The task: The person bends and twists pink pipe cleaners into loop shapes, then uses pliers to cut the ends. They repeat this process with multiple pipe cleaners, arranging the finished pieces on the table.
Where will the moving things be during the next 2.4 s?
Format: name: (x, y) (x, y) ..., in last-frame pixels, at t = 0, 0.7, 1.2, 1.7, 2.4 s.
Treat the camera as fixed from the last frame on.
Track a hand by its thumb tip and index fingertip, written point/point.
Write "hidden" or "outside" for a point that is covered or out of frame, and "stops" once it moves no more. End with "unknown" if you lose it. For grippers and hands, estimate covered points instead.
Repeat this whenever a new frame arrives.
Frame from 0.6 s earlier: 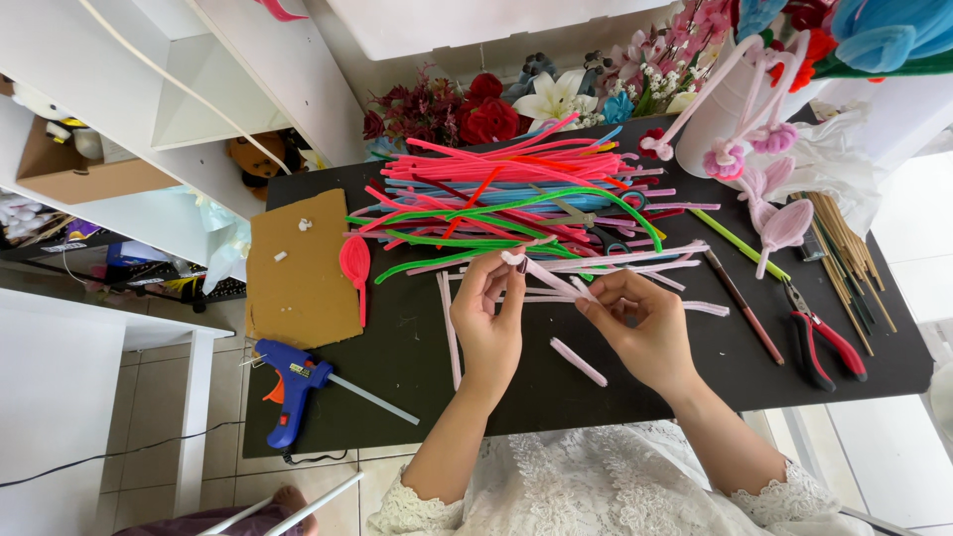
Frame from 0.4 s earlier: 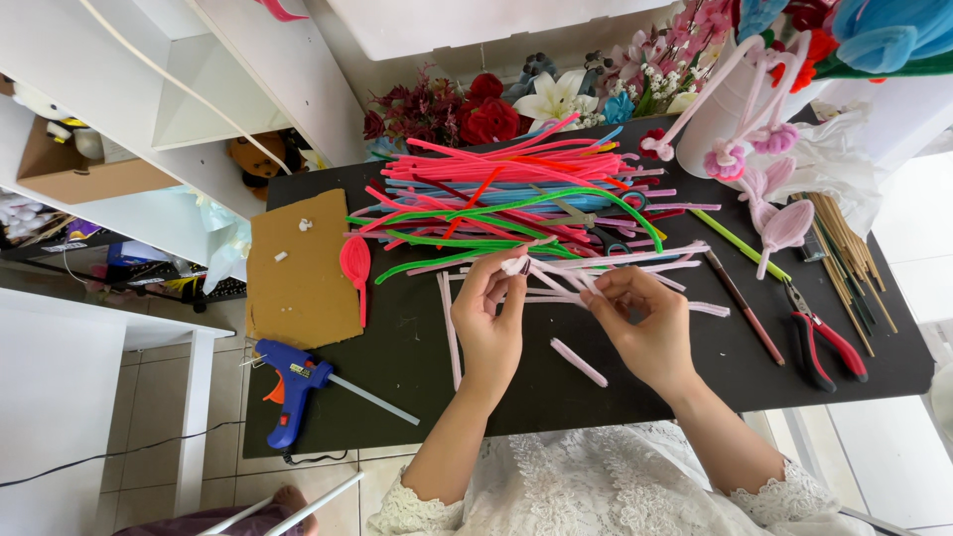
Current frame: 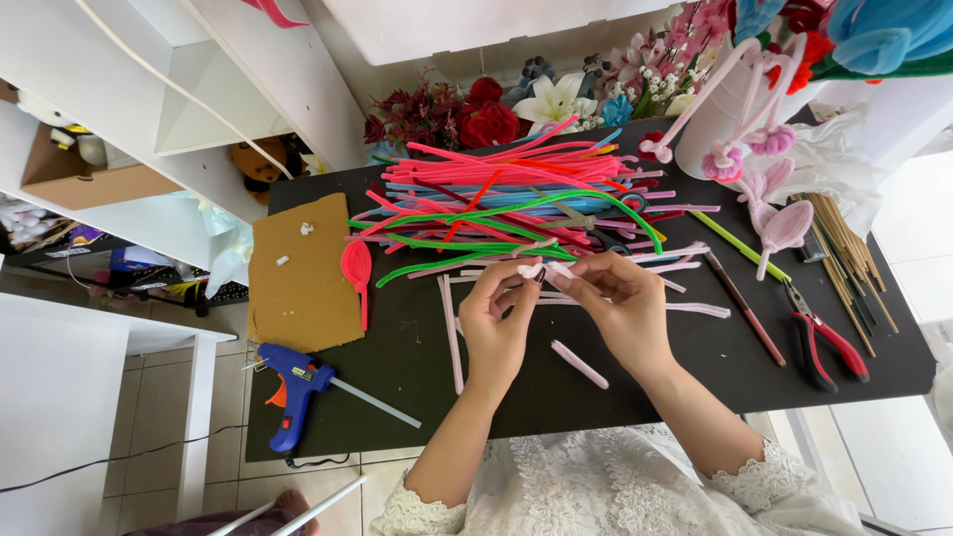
left hand: (538, 280)/(537, 266) (537, 282)/(542, 268) (550, 288)/(537, 270) (548, 296)/(545, 281) (542, 290)/(538, 275)
right hand: (557, 281)/(565, 273) (543, 285)/(551, 271) (556, 263)/(556, 260) (569, 250)/(571, 249) (576, 262)/(645, 198)

